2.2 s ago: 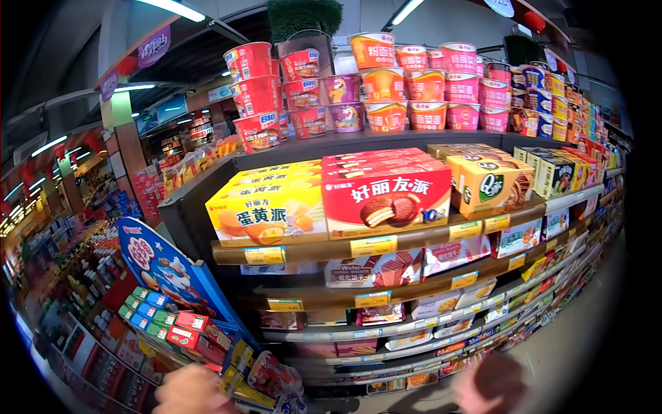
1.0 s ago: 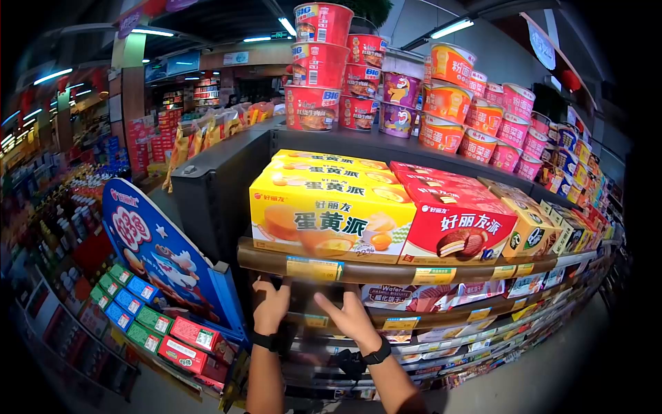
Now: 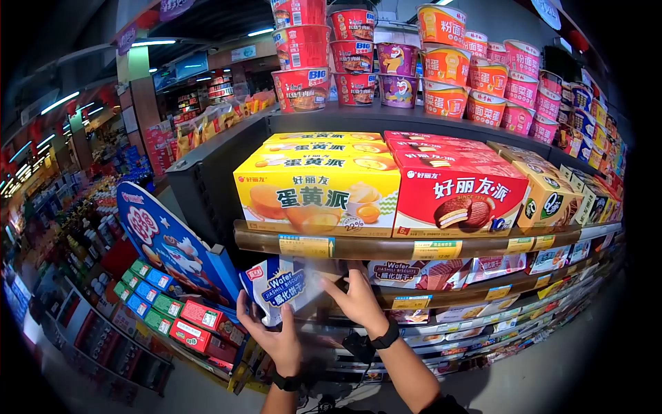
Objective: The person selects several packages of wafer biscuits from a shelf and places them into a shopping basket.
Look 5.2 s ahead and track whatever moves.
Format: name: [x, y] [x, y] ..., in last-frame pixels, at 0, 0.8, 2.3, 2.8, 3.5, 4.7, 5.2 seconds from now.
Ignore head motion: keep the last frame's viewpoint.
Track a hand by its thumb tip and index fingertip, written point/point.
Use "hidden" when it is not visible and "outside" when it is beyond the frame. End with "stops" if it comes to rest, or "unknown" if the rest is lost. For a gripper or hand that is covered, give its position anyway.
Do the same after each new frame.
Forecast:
blue and white wafer pack: [290, 287] [337, 373] outside outside outside outside outside
left hand: [288, 306]/[246, 293] [298, 397]/[267, 371] outside outside outside outside outside
right hand: [321, 282]/[340, 248] [371, 375]/[376, 349] outside unknown

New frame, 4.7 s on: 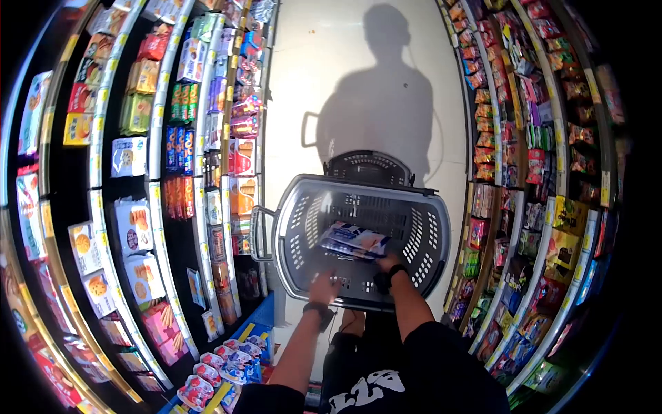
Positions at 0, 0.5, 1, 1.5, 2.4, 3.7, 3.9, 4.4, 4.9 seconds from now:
blue and white wafer pack: hidden hidden [118, 369] hidden hidden hidden hidden [129, 391] [144, 387]
left hand: [341, 281]/[335, 270] [309, 309]/[312, 313] [274, 340]/[279, 334] [234, 367]/[238, 360] [123, 412]/[122, 409] [117, 403]/[117, 400] [119, 406]/[119, 405] [120, 413]/[122, 413] outside/[151, 412]
right hand: [373, 258]/[381, 251] [385, 258]/[385, 260] [334, 285]/[336, 285] [241, 349]/[245, 348] [116, 413]/[112, 410] [103, 390]/[99, 386] [104, 392]/[102, 389] [109, 395]/[103, 392] [118, 399]/[110, 393]

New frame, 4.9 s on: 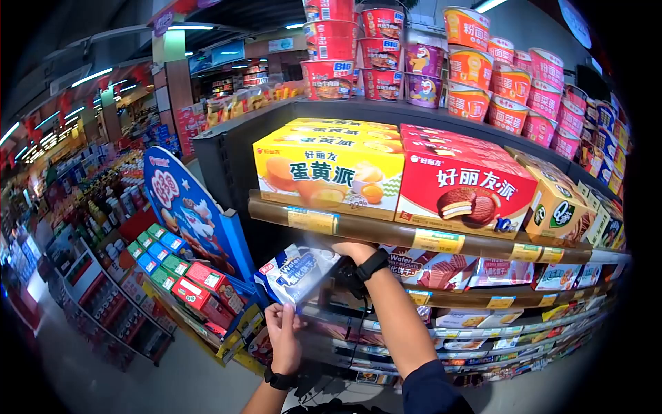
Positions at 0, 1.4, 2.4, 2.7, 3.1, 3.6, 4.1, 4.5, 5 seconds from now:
blue and white wafer pack: [300, 273] [309, 361] outside hidden hidden outside outside outside outside
left hand: [287, 309]/[285, 302] [257, 364]/[257, 342] outside unknown
right hand: [312, 231]/[320, 212] [326, 371]/[360, 335] outside unknown

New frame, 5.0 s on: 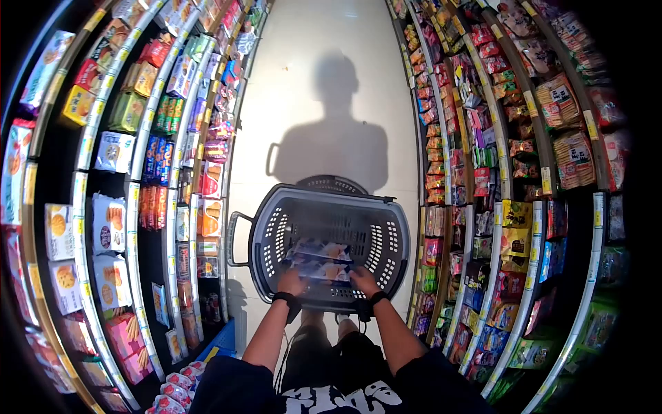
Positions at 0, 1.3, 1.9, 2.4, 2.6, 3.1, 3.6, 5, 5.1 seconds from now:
brown and white wafer pack: [51, 364] [51, 364] [51, 364] [51, 364] [51, 364] [51, 364] [54, 366] [91, 413] outside
left hand: [308, 277]/[301, 267] outside/[246, 407] unknown
right hand: [348, 272]/[354, 268] outside unknown

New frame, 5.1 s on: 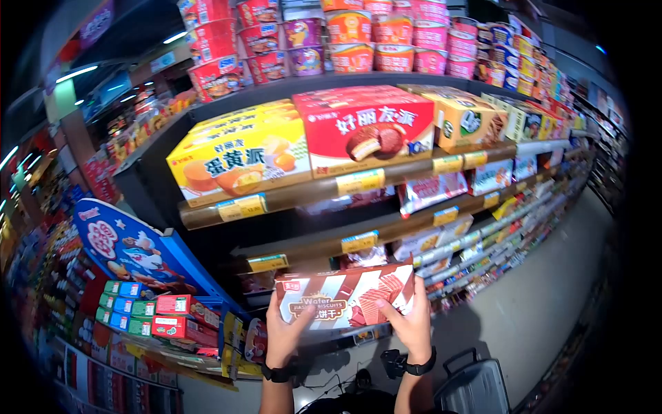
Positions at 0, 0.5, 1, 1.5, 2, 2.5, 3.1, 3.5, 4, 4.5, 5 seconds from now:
brown and white wafer pack: [345, 298] [379, 365] [453, 388] [510, 408] [481, 408] outside outside outside [455, 396] stops
left hand: [314, 308]/[298, 288] [348, 370]/[341, 349] [442, 399]/[440, 374] outside/[524, 397] [492, 406]/[485, 395] [462, 408]/[455, 393] [444, 405]/[442, 392] [445, 407]/[445, 398] [453, 408]/[448, 404] [453, 413]/[450, 410] [420, 413]/[416, 409]
right hand: [380, 300]/[400, 278] [409, 386]/[434, 372] outside/[510, 404] unknown

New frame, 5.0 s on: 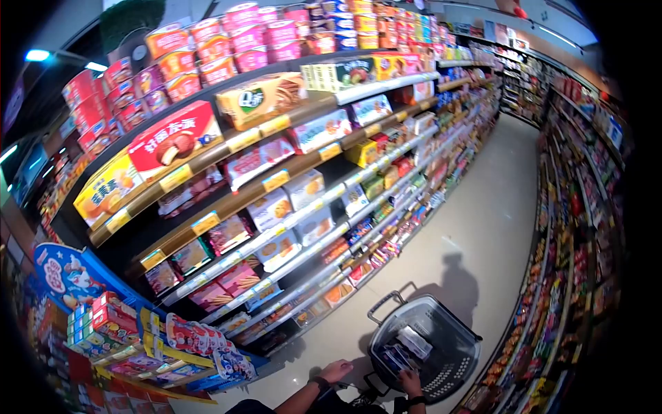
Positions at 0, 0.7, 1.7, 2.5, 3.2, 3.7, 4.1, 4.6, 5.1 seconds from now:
brown and white wafer pack: [191, 193] [191, 193] hidden hidden [189, 205] [191, 213] [193, 223] [189, 269] [229, 314]
left hand: [353, 367]/[351, 364] [271, 331]/[274, 328] [161, 240]/[162, 238] [170, 210]/[157, 209] [171, 218]/[155, 219] [178, 230]/[159, 233] [181, 238]/[163, 235] [169, 284]/[156, 274] [203, 331]/[190, 312]
right hand: [402, 370]/[400, 372] [320, 325]/[321, 325] [237, 216]/[239, 207] [207, 187]/[215, 166] [209, 189]/[214, 173] [207, 200]/[214, 179] [208, 216]/[221, 188] [202, 273]/[223, 238] [243, 325]/[269, 288]

